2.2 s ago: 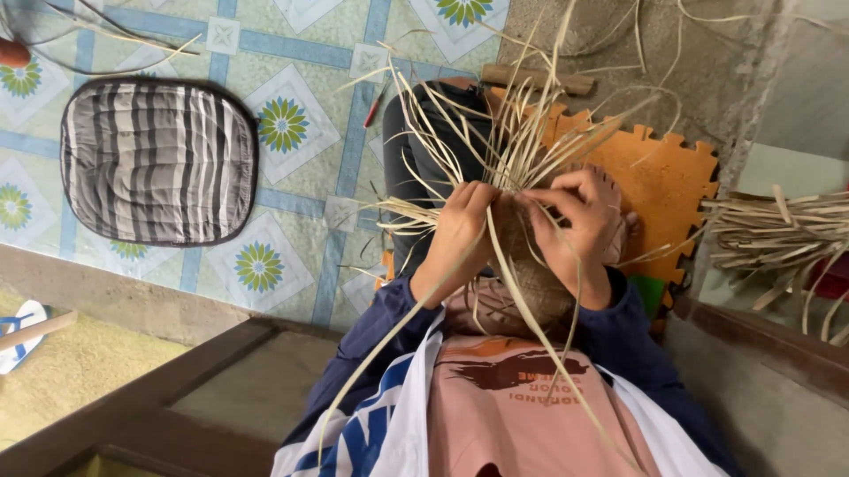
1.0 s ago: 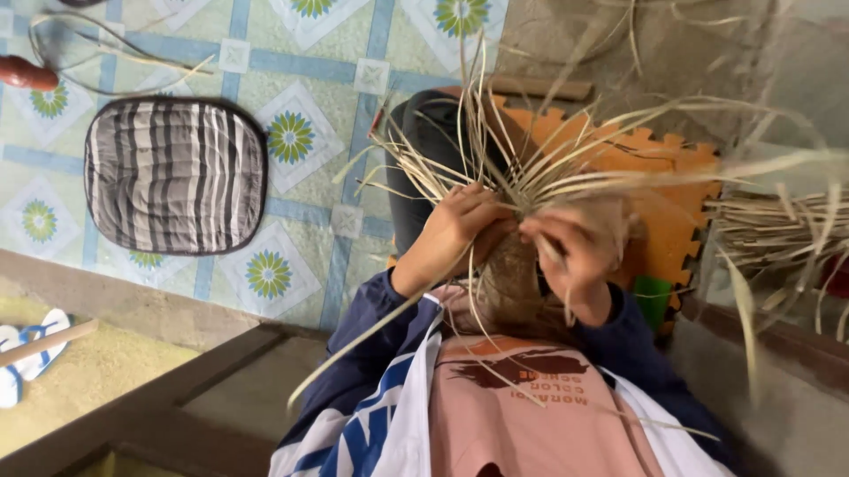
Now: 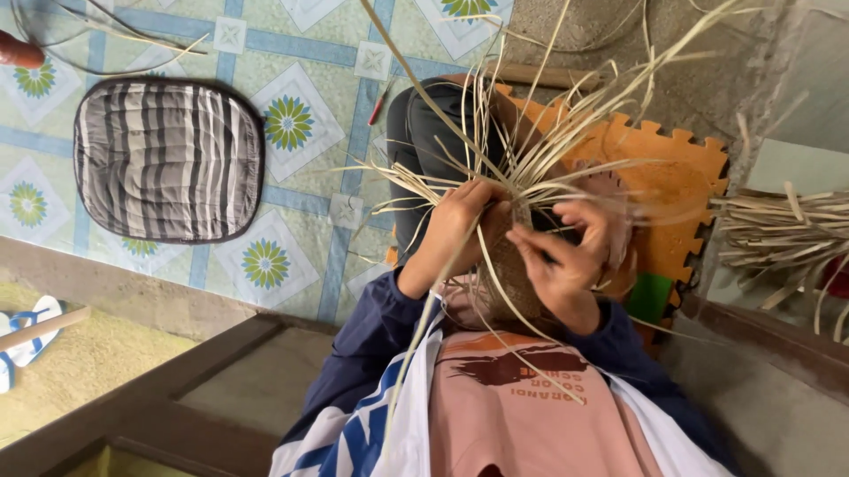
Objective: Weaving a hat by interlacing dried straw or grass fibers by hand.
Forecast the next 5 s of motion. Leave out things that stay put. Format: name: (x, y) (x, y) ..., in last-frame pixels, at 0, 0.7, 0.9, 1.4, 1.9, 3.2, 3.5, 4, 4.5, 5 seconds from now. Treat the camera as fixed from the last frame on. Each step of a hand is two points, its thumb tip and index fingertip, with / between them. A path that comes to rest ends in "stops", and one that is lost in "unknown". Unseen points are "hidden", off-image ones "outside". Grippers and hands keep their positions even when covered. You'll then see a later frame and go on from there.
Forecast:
right hand: (511, 222)/(515, 220) (527, 221)/(522, 205) (526, 223)/(516, 208) (526, 226)/(517, 206) (526, 203)/(523, 185) (527, 188)/(525, 188) (527, 203)/(536, 197) (508, 225)/(507, 228) (515, 217)/(510, 219) (506, 219)/(523, 218)

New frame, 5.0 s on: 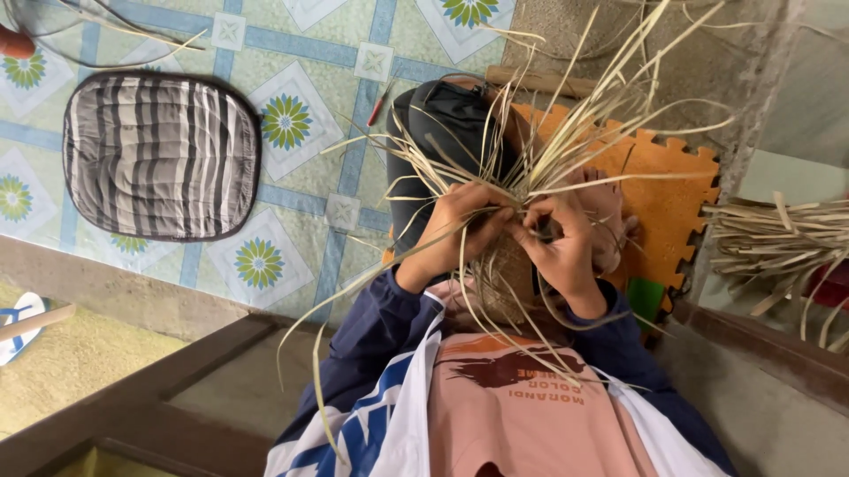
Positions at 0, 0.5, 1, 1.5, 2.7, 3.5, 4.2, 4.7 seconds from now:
left hand: (510, 213)/(509, 211) (510, 209)/(506, 197) (510, 211)/(505, 207) (506, 210)/(498, 208) (511, 213)/(502, 208) (514, 221)/(500, 204) (527, 207)/(517, 185) (510, 208)/(493, 183)
right hand: (508, 220)/(525, 219) (503, 218)/(529, 201) (517, 197)/(527, 190) (516, 198)/(515, 192) (493, 243)/(489, 240) (524, 214)/(527, 213) (537, 215)/(554, 204) (513, 223)/(515, 230)

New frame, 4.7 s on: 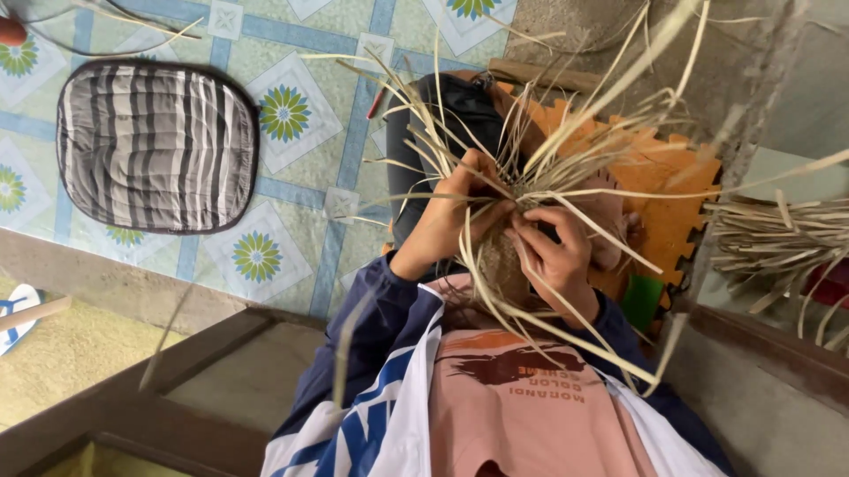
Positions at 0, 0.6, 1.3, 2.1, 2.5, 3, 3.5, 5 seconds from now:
left hand: (513, 207)/(495, 182) (518, 211)/(520, 202) (518, 204)/(519, 194) (510, 211)/(511, 204) (506, 215)/(506, 208) (512, 211)/(513, 205) (516, 212)/(507, 203) (512, 202)/(520, 192)
right hand: (516, 222)/(518, 229) (521, 212)/(530, 199) (523, 205)/(540, 183) (532, 193)/(544, 202) (515, 233)/(514, 233) (533, 197)/(534, 199) (523, 225)/(556, 209) (526, 216)/(520, 220)

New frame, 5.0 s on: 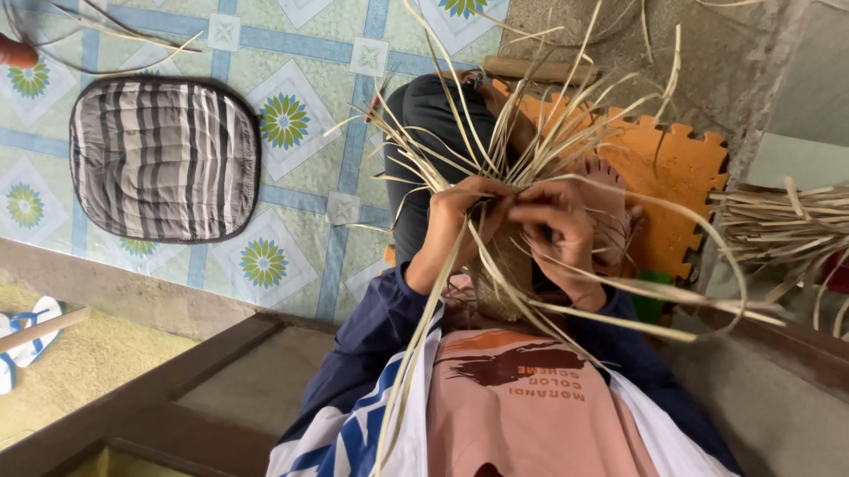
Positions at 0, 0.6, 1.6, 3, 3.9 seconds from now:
partly woven straw hat with loose strands: (505, 238) (503, 238) (495, 237) (503, 231) (477, 198)
left hand: (505, 199)/(513, 189) (510, 207)/(519, 191) (501, 199)/(498, 187) (508, 195)/(491, 174) (287, 108)/(250, 114)
right hand: (521, 213)/(515, 217) (518, 226)/(522, 226) (510, 223)/(506, 207) (500, 233)/(492, 219) (442, 245)/(437, 217)

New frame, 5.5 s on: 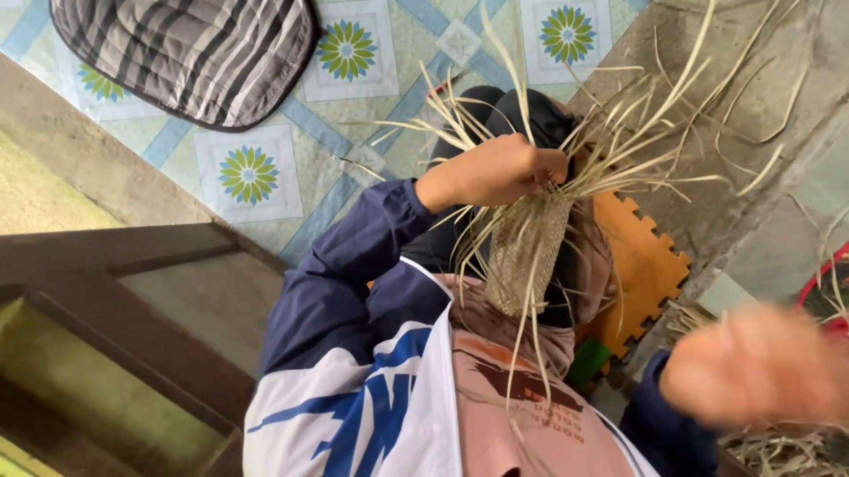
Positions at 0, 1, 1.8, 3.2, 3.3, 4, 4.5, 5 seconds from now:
partly woven straw hat with loose strands: (531, 225) (527, 234) (538, 247) (547, 257) (540, 254) (538, 248) (562, 267) (544, 284)
left hand: (535, 188)/(551, 178) (544, 188)/(542, 184) (545, 231)/(552, 216) (565, 227)/(577, 225) (561, 224)/(574, 222) (563, 223)/(580, 213) (595, 244)/(600, 233) (591, 253)/(588, 243)
right hand: (738, 375)/(735, 353) (550, 210)/(554, 208) (565, 248)/(557, 238) (573, 227)/(582, 224) (563, 227)/(568, 225) (591, 231)/(591, 234) (681, 224)/(673, 219) (672, 307)/(582, 209)

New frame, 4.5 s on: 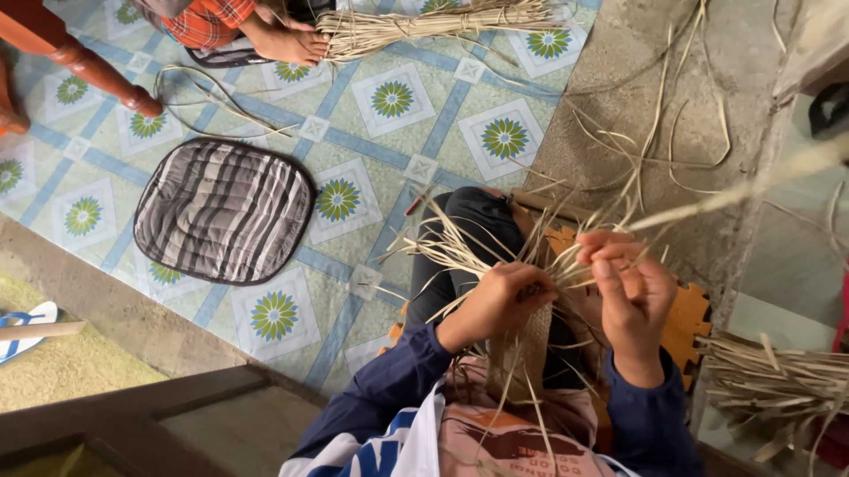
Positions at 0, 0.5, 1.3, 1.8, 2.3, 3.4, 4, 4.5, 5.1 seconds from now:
partly woven straw hat with loose strands: (523, 325) (518, 345) (518, 330) (518, 327) (517, 328) (507, 336) (533, 344) (537, 339) (526, 340)
left hand: (552, 298)/(551, 288) (549, 307)/(543, 298) (513, 297)/(513, 284) (514, 302)/(516, 294) (510, 297)/(513, 287) (510, 308)/(497, 284) (536, 316)/(528, 295) (553, 315)/(545, 296) (536, 317)/(529, 305)
right hand: (593, 260)/(590, 258) (562, 325)/(480, 268) (536, 301)/(533, 296) (525, 296)/(531, 296) (517, 290)/(516, 288) (515, 321)/(514, 313) (543, 306)/(549, 310) (566, 321)/(575, 315) (543, 318)/(539, 315)

